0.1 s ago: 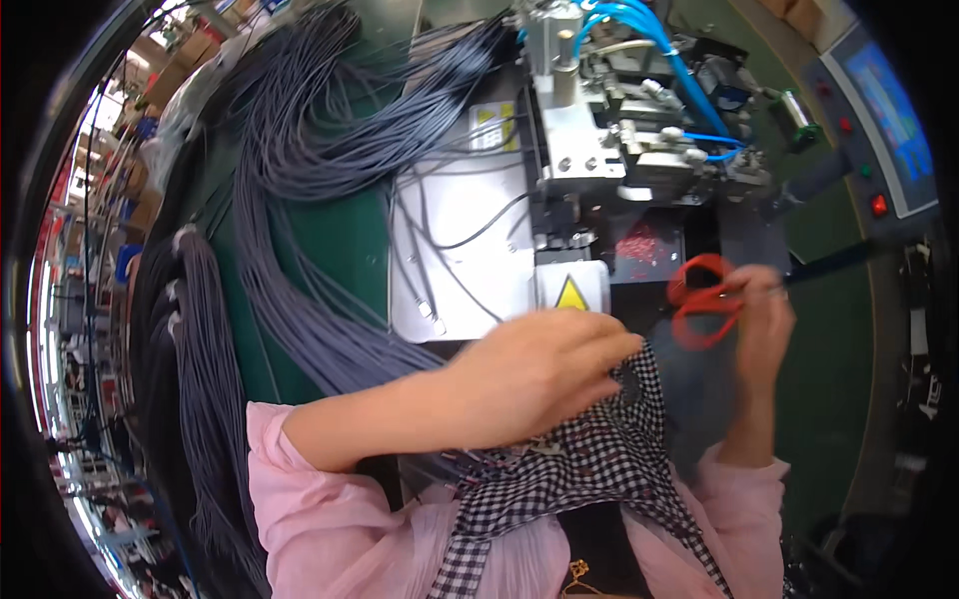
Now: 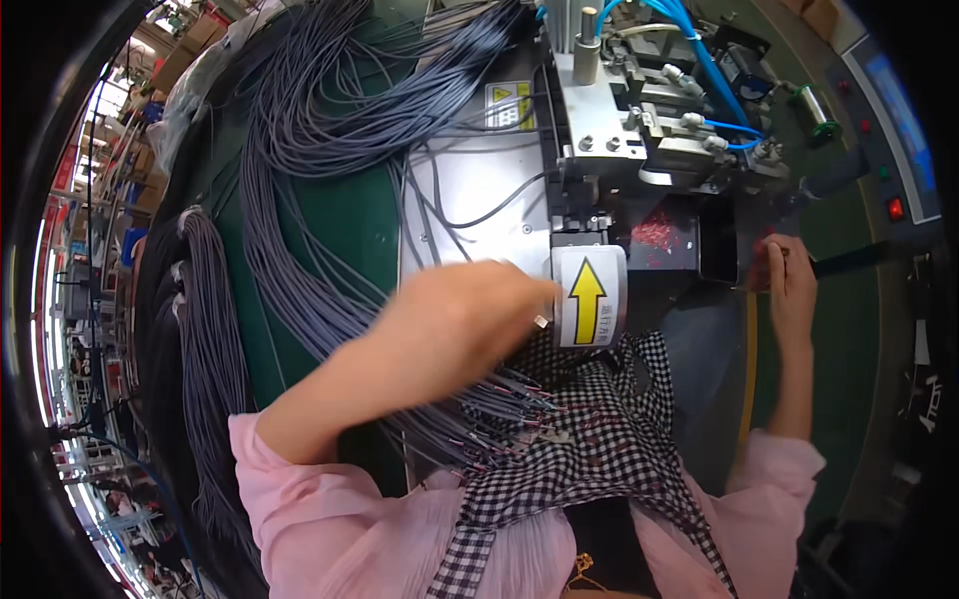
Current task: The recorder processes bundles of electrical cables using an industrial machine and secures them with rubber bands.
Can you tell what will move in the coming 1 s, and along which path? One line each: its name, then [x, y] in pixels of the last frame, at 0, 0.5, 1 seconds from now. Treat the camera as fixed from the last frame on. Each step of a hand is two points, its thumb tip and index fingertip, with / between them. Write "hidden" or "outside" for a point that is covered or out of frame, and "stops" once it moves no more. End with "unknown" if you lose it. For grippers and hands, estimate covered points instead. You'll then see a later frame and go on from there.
left hand: [522, 326]/[545, 295] [374, 257]/[379, 250] [397, 189]/[407, 173]
right hand: [774, 245]/[769, 246] [757, 228]/[760, 215] [595, 296]/[586, 283]

